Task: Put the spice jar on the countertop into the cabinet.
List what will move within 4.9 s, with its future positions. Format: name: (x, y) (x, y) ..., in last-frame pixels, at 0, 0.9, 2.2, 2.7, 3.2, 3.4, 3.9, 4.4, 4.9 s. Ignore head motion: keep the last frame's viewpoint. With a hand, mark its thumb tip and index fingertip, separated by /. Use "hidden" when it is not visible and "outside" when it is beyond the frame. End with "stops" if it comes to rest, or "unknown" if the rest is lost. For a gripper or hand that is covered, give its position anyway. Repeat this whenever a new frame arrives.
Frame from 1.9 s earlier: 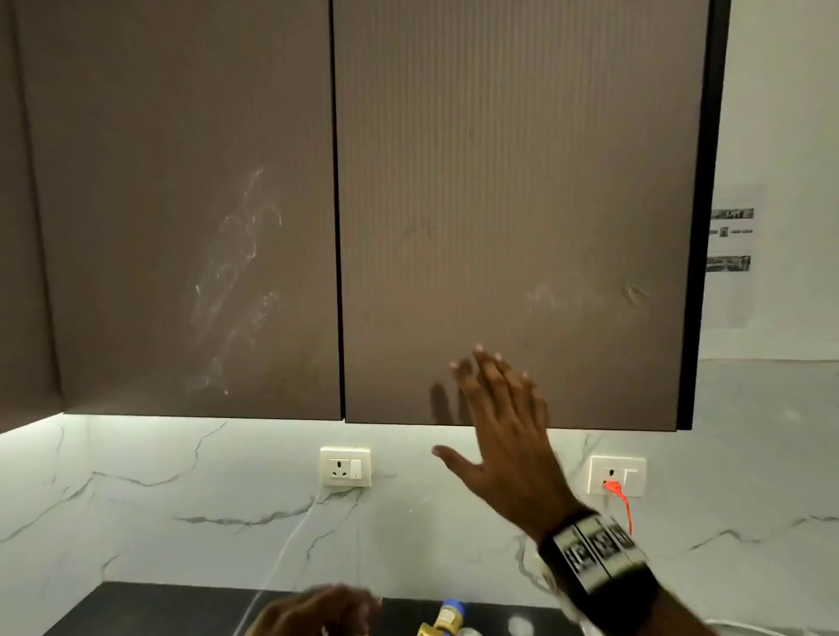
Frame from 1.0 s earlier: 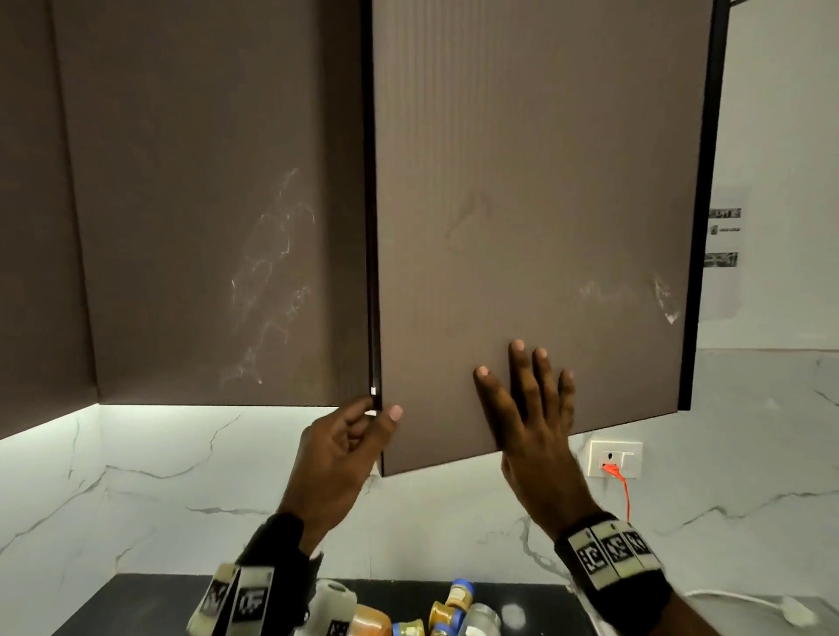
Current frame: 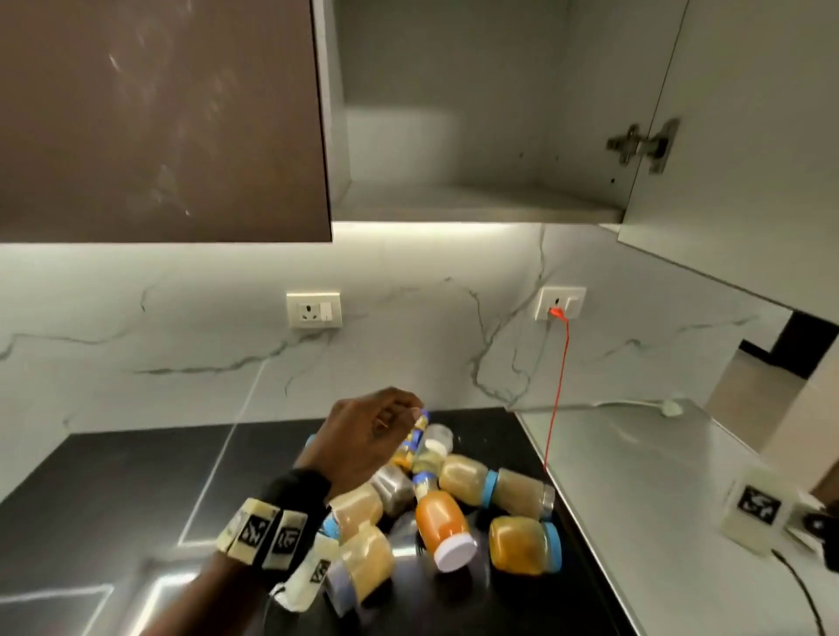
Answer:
dark-lidded jar of tan powder: (361, 568) hidden (394, 568) (401, 327) (429, 93) (426, 83) (392, 135) (379, 161) (366, 163)
blue-lidded jar of yellow powder: (524, 545) (524, 545) (507, 530) (543, 238) (514, 163) (513, 163) (525, 161) stops

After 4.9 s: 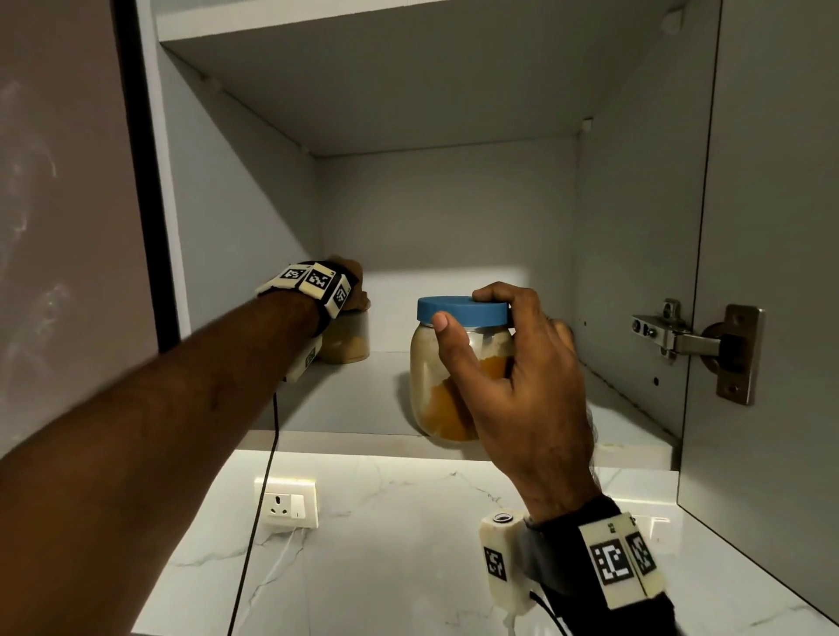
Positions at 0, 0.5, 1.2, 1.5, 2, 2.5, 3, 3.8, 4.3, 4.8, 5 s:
blue-lidded jar of yellow powder: (460, 368) (473, 363) (471, 320) (425, 242) (425, 310) (414, 324) stops
left hand: (368, 300)/(347, 290) (397, 282)/(388, 283) (303, 460)/(303, 419) (303, 459)/(300, 421) (299, 455)/(301, 421) (304, 451)/(303, 418) (298, 455)/(297, 417) outside outside outside outside
right hand: (452, 327)/(481, 294) (466, 319)/(492, 295) (424, 269)/(481, 253) (352, 169)/(421, 178) (372, 279)/(420, 259) (371, 294)/(407, 288) (357, 271)/(387, 267) outside outside outside outside

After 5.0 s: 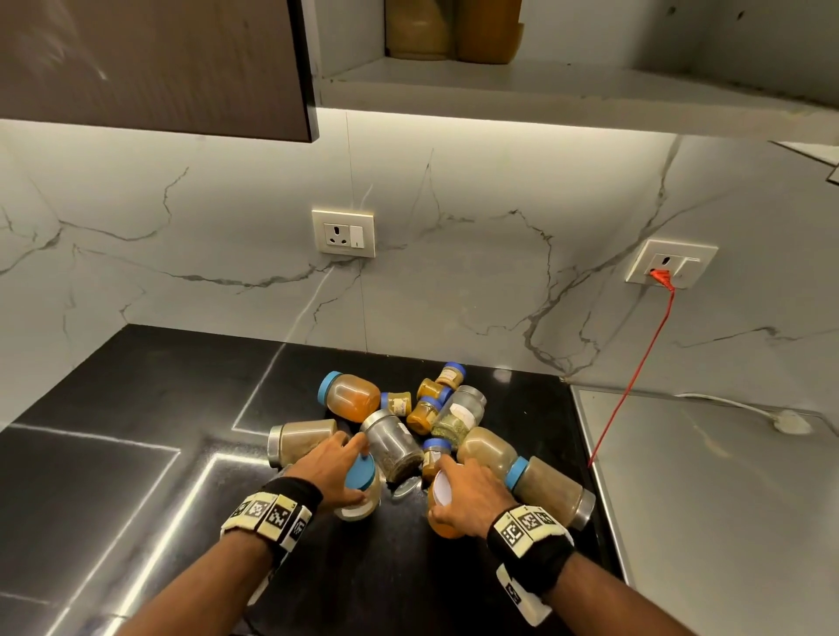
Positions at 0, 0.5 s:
blue-lidded jar of brown powder: (358, 485) (373, 292)
white-lidded jar of orange powder: (446, 504) (661, 42)
left hand: (368, 497)/(370, 450) (393, 317)/(400, 253)
right hand: (428, 512)/(438, 462) (611, 125)/(630, 37)

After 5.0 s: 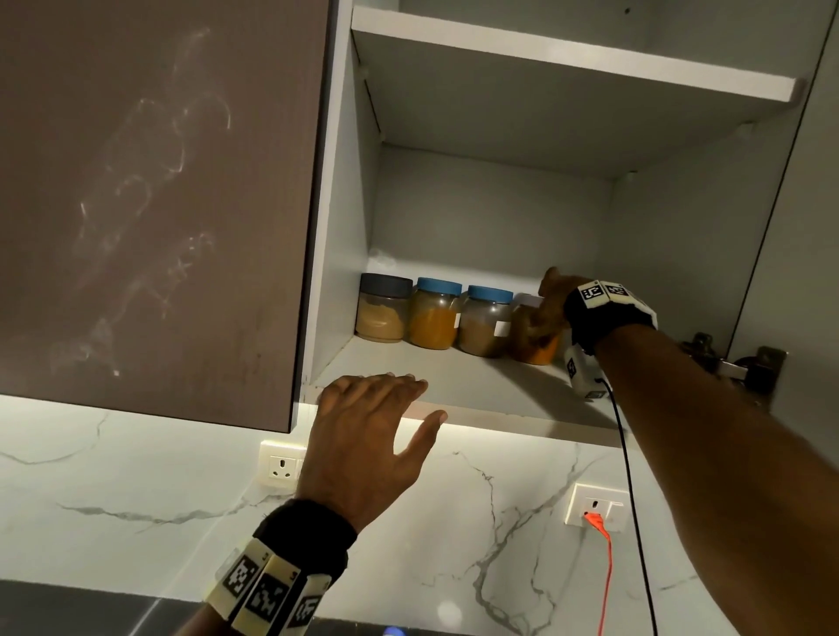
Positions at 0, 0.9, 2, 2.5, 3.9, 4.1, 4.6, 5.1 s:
steel-lidded clear jar, nearly empty: hidden outside outside outside (399, 320) (391, 315) (375, 314) (378, 315)
steel-lidded labelled jar of brown spice: hidden outside outside (510, 573) (607, 382) (606, 380) (583, 377) (573, 373)
left hand: (443, 422)/(423, 392) (417, 480)/(404, 415) outside outside/(303, 599) (438, 294)/(403, 268) (431, 289)/(393, 257) (409, 289)/(381, 267) (462, 279)/(429, 249)
right hand: (529, 336)/(548, 297) (411, 446)/(430, 425) outside (513, 613)/(511, 506) (532, 341)/(567, 315) (537, 340)/(565, 314) (522, 338)/(564, 310) (529, 337)/(561, 311)

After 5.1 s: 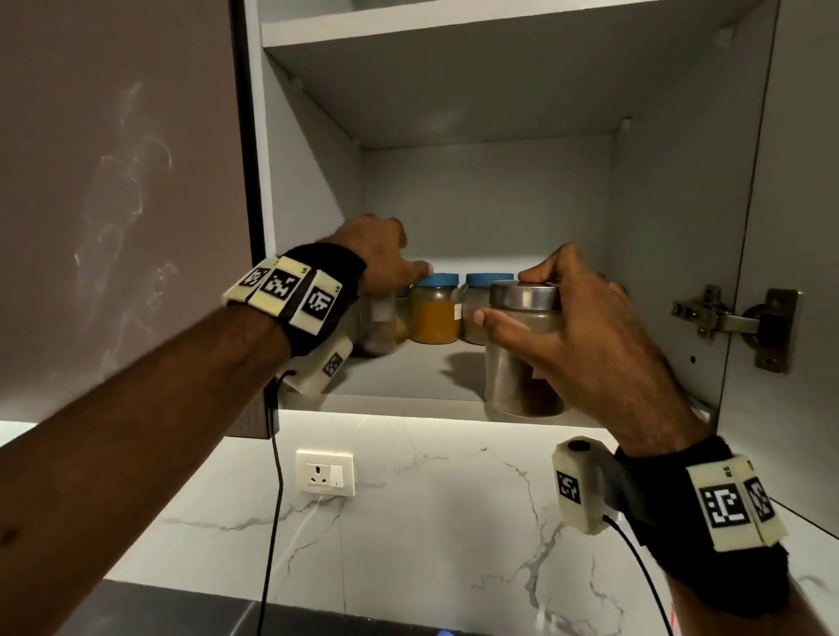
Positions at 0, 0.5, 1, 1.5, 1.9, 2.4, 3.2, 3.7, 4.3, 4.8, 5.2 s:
steel-lidded labelled jar of brown spice: (526, 349) (534, 349) (449, 282) (449, 318) (431, 316) stops
left hand: (431, 268)/(402, 243) (376, 415)/(372, 377) (372, 416)/(365, 386) (371, 415)/(366, 374) (371, 415)/(365, 375) (368, 415)/(360, 377) outside/(337, 620) outside outside outside outside
right hand: (476, 317)/(521, 285) (479, 318)/(523, 284) (396, 242)/(444, 217) (399, 297)/(439, 264) (382, 295)/(433, 274) (385, 279)/(420, 265) outside outside outside outside outside

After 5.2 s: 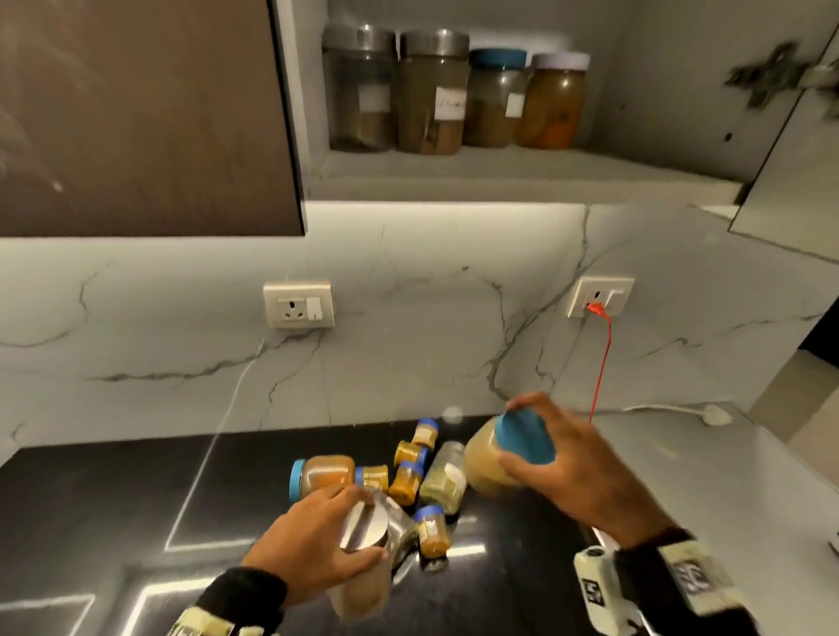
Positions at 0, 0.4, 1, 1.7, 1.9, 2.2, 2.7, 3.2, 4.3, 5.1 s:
steel-lidded jar of brown pieces: (361, 557) (432, 410) outside (524, 80) (506, 100) (499, 105) stops
blue-lidded jar of beige powder: (506, 451) (717, 75) (653, 102) (634, 111) (627, 113) (619, 118) (621, 120) (595, 42) (562, 104) (562, 104)
left hand: (394, 553)/(385, 498) (468, 420)/(458, 347) outside (599, 32)/(547, 3) (571, 47)/(519, 25) (554, 52)/(508, 32) (614, 68)/(538, 85) (481, 183)/(424, 170) (474, 184)/(421, 164) (393, 494)/(353, 500)
right hand: (499, 465)/(509, 411) (708, 30)/outside (632, 43)/(651, 25) (635, 42)/(652, 25) (631, 44)/(649, 24) (629, 46)/(647, 26) (632, 44)/(648, 27) outside (567, 20)/(583, 16) (442, 456)/(463, 435)

